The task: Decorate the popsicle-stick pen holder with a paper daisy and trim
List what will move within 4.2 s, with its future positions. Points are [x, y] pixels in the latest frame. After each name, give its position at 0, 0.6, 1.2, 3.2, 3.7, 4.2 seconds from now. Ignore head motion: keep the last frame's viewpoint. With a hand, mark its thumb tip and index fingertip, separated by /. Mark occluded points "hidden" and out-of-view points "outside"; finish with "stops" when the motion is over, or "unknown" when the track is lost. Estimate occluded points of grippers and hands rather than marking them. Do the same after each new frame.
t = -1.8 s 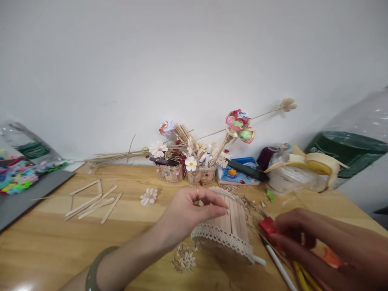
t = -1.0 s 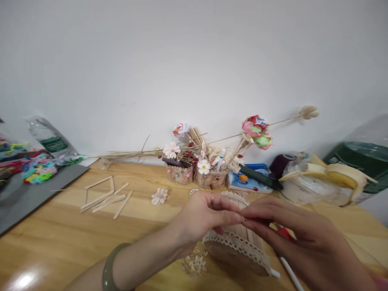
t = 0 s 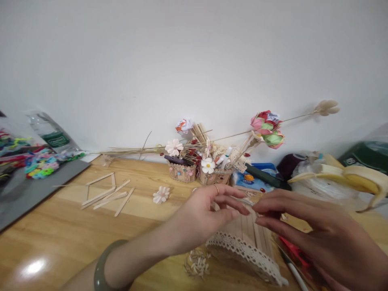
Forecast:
popsicle-stick pen holder with lace trim: [246, 241] [247, 233] [247, 230] [247, 230] [246, 230] [249, 229]
tiny tan decorative piece: [257, 213] [243, 210] stops
left hand: [238, 213]/[244, 200] [230, 218]/[234, 224] [230, 217]/[240, 225] [235, 212]/[232, 226] [232, 214]/[230, 228] [233, 212]/[240, 216]
right hand: [257, 217]/[254, 215] [242, 211]/[242, 213] [246, 213]/[240, 210] unknown

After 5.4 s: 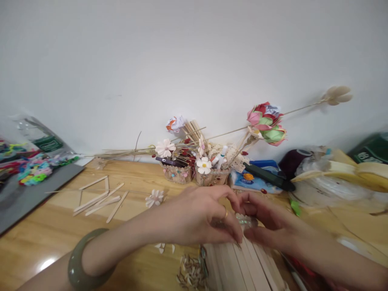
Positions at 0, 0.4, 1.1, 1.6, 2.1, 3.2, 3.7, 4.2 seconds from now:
popsicle-stick pen holder with lace trim: [241, 260] [242, 264] [243, 266] [243, 268] [241, 275] [241, 269] stops
left hand: [238, 240]/[242, 244] [230, 238]/[236, 244] [230, 244]/[234, 250] [231, 245]/[235, 252] [237, 224]/[248, 216] [249, 266]/[241, 245] [252, 267]/[258, 239] [247, 262]/[251, 236]
right hand: [241, 229]/[228, 210] [240, 231]/[227, 210] [236, 236]/[223, 210] [234, 237]/[225, 214] [242, 239]/[233, 212] [241, 242]/[235, 235] [245, 246]/[240, 244] [247, 247]/[245, 246]

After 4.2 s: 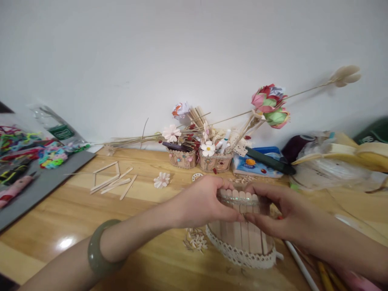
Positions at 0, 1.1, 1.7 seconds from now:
left hand: [246, 222]/[251, 204] [246, 220]/[247, 210] [244, 219]/[237, 207]
right hand: [247, 213]/[245, 213] [244, 207]/[243, 206] [244, 206]/[241, 207]

